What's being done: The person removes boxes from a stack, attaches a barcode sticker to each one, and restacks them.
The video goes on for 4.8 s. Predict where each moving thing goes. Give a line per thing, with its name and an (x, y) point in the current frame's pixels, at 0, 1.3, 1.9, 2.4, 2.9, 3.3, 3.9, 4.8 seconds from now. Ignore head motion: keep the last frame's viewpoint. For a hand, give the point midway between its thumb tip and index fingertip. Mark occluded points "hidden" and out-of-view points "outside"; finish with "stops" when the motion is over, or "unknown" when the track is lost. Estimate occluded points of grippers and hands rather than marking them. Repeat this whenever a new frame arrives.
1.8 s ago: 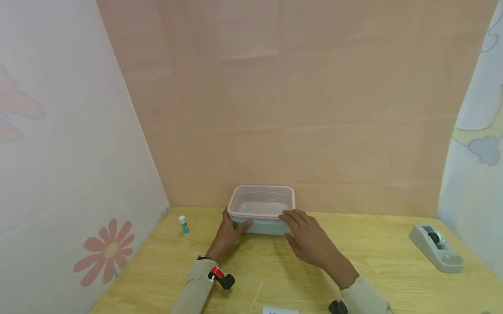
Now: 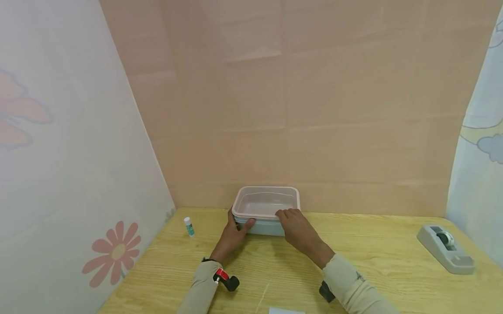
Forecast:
pink plastic box: (266, 203) (266, 201) (267, 198) (266, 194) (266, 190) (274, 191) (292, 195) (316, 196)
right hand: (287, 222) (287, 218) (288, 212) (290, 207) (292, 205) (300, 206) (320, 210) (345, 211)

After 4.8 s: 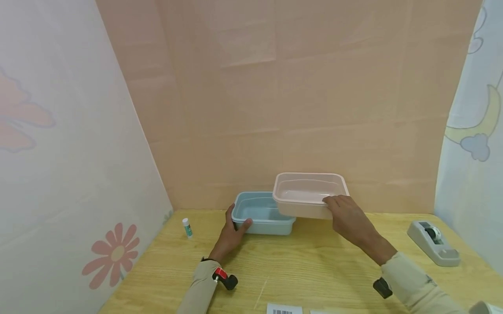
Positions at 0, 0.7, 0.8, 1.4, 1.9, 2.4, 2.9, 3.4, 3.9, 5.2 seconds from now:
pink plastic box: (310, 194) (318, 194) (320, 195) (328, 196) (333, 204) (336, 210) stops
right hand: (338, 208) (347, 208) (348, 208) (357, 210) (362, 217) (366, 222) (367, 225) (364, 227) (364, 229) (316, 238)

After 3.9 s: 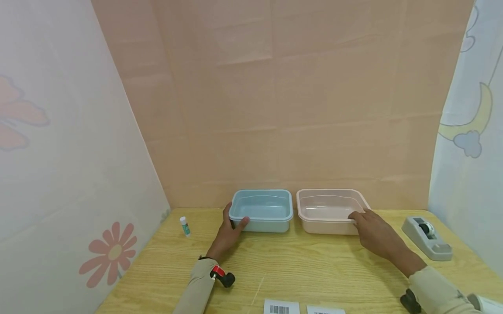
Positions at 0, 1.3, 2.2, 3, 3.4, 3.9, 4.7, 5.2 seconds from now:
white barcode sticker: (281, 309) (281, 309) (281, 309) (273, 306) outside outside (289, 267) (291, 249)
left hand: (241, 213) (241, 212) (241, 212) (241, 212) (237, 211) (232, 197) (279, 230) (288, 249)
right hand: (360, 226) (313, 235) (284, 299) outside outside (279, 311) (293, 256) (305, 238)

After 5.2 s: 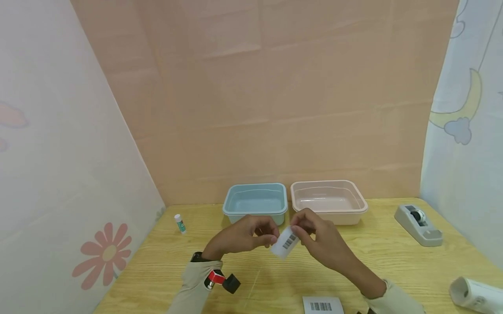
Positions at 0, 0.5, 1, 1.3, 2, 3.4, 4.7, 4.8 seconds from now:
white barcode sticker: (285, 242) (286, 239) (290, 234) (290, 229) (289, 224) (285, 215) stops
left hand: (281, 243) (281, 242) (280, 239) (280, 236) (281, 231) (288, 233) stops
right hand: (298, 232) (301, 226) (305, 221) (302, 218) (293, 224) (287, 236) stops

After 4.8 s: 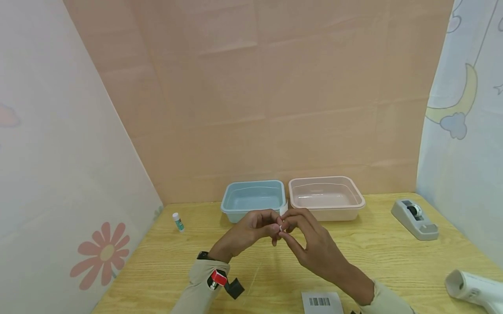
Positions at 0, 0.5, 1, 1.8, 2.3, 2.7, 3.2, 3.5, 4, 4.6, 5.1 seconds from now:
white barcode sticker: (283, 213) (283, 212) (282, 214) (283, 214) (283, 215) (281, 220) (276, 233) (275, 235) (275, 236) stops

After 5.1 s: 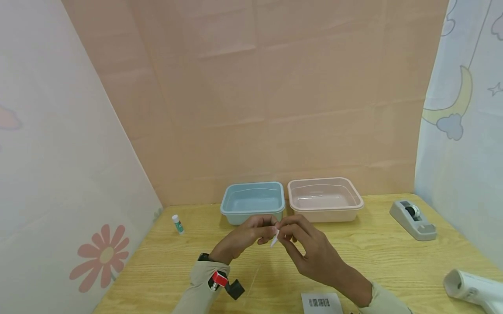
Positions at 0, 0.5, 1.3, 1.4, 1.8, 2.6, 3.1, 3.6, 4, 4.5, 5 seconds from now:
white barcode sticker: (274, 240) (274, 242) (273, 245) (273, 245) (273, 246) stops

